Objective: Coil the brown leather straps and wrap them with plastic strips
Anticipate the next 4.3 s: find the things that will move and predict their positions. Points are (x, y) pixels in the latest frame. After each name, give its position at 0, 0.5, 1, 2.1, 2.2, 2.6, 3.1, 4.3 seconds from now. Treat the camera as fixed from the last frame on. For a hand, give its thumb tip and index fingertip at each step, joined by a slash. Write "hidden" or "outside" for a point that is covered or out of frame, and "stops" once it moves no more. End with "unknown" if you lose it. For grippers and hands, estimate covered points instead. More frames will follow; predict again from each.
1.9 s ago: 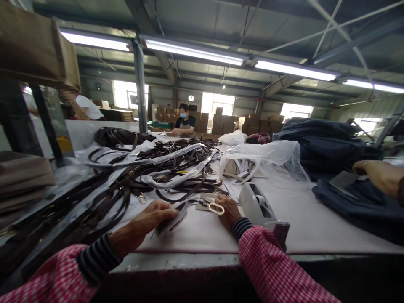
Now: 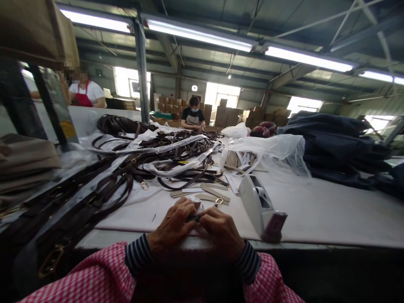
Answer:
brown leather strap in plastic sleeve: (196, 216) (192, 216) (193, 207) (182, 233) (181, 233) (188, 215) (185, 213) (183, 206)
white and tan wrapping strip: (195, 217) (193, 207) (192, 199) (189, 216) (189, 216) (194, 215) (192, 211) (191, 203)
left hand: (196, 219)/(195, 221) (190, 222)/(197, 206) (197, 221)/(196, 220) (189, 220)/(187, 223) (190, 216)/(186, 222) (197, 219)/(192, 220) (196, 214)/(188, 211) (193, 206)/(187, 203)
right hand: (200, 223)/(198, 229) (202, 213)/(198, 212) (197, 214)/(198, 217) (201, 226)/(188, 213) (200, 226)/(188, 211) (264, 206)/(257, 191) (276, 205)/(275, 212) (238, 231)/(243, 245)

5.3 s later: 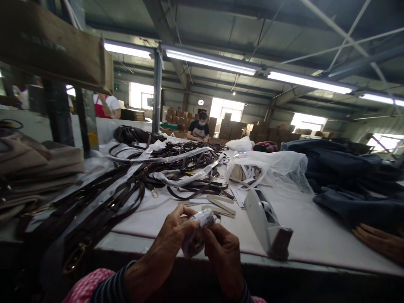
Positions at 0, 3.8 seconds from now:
left hand: (202, 217)/(198, 218) (238, 270)/(225, 270)
right hand: (205, 227)/(203, 240) outside/(241, 299)

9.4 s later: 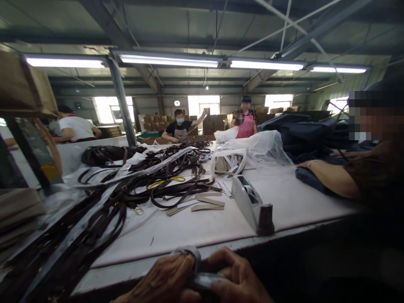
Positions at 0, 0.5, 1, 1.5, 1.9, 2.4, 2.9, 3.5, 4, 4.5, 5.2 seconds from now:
brown leather strap in plastic sleeve: (193, 268) (193, 264) (197, 233) (208, 251) (203, 199) (200, 233) (197, 228) (198, 234) (185, 231) (180, 233) (183, 225)
left hand: (193, 295)/(198, 277) (192, 231)/(200, 261) (204, 240)/(200, 245) (205, 224)/(216, 256) (208, 199)/(212, 199) (209, 265)/(205, 246) (197, 243)/(192, 240) (198, 243)/(199, 236) (188, 246)/(193, 234) (176, 249)/(180, 241) (185, 237)/(186, 237)
right hand: (210, 285)/(207, 274) (194, 265)/(184, 269) unknown

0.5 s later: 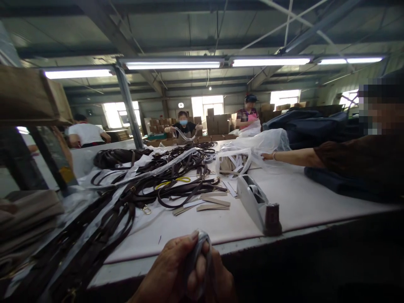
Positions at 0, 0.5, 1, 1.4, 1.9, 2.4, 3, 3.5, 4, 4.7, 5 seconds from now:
brown leather strap in plastic sleeve: (199, 263) (202, 233) (213, 250) (207, 199) (205, 233) (203, 228) (204, 234) (191, 231) (186, 232) (189, 225) (187, 226)
left hand: (197, 230)/(206, 259) (209, 239)/(205, 245) (209, 223)/(221, 255) (211, 198)/(216, 199) (215, 264)/(211, 246) (203, 243)/(198, 240) (204, 243)/(205, 236) (194, 246)/(198, 234) (182, 248)/(186, 241) (191, 237)/(192, 237) (188, 236)/(187, 240)

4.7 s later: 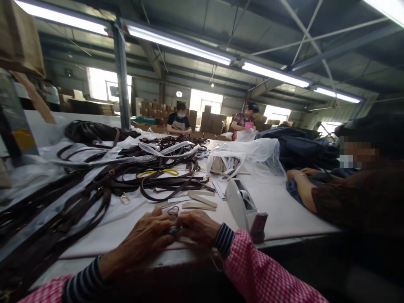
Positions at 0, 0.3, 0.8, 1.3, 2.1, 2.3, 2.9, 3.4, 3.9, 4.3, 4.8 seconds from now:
brown leather strap in plastic sleeve: (173, 222) (171, 223) (144, 220) (147, 215) (163, 211) (169, 219) (178, 221) (189, 220) (186, 223) (185, 216) (178, 231)
white and tan wrapping strip: hidden hidden hidden (207, 193) (187, 225) (187, 228) (186, 222) (193, 221) hidden hidden hidden
left hand: (174, 235)/(174, 236) (171, 233)/(169, 238) (155, 210)/(139, 220) (150, 199)/(147, 207) (162, 201)/(164, 204) (168, 207)/(172, 211) (185, 218)/(181, 225) (187, 233)/(191, 233) (181, 234)/(191, 207) (188, 232)/(189, 227) unknown
right hand: (177, 232)/(175, 225) (208, 191)/(210, 187) (211, 191)/(214, 187) (210, 195)/(212, 194) (196, 232)/(202, 243) (190, 231)/(196, 241) (202, 243)/(188, 240) (192, 230)/(191, 236) (191, 224)/(190, 219) (187, 225)/(189, 225) (184, 228)/(186, 232)

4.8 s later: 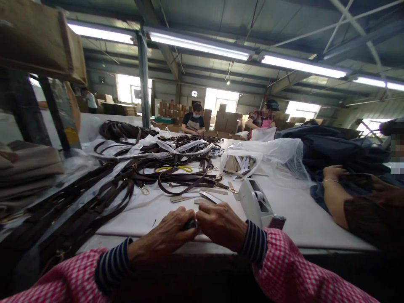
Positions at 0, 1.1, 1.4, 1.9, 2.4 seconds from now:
brown leather strap in plastic sleeve: (191, 224) (189, 215) (190, 211) (194, 202) (201, 205)
white and tan wrapping strip: hidden (197, 215) (198, 211) (203, 200) (209, 203)
piece of clear tape: hidden hidden (273, 208) (280, 227) (259, 233)
right hand: (197, 222)/(198, 226) (281, 206)/(281, 214) (274, 209)/(275, 217) (282, 225)/(284, 238) (259, 241)/(261, 252)

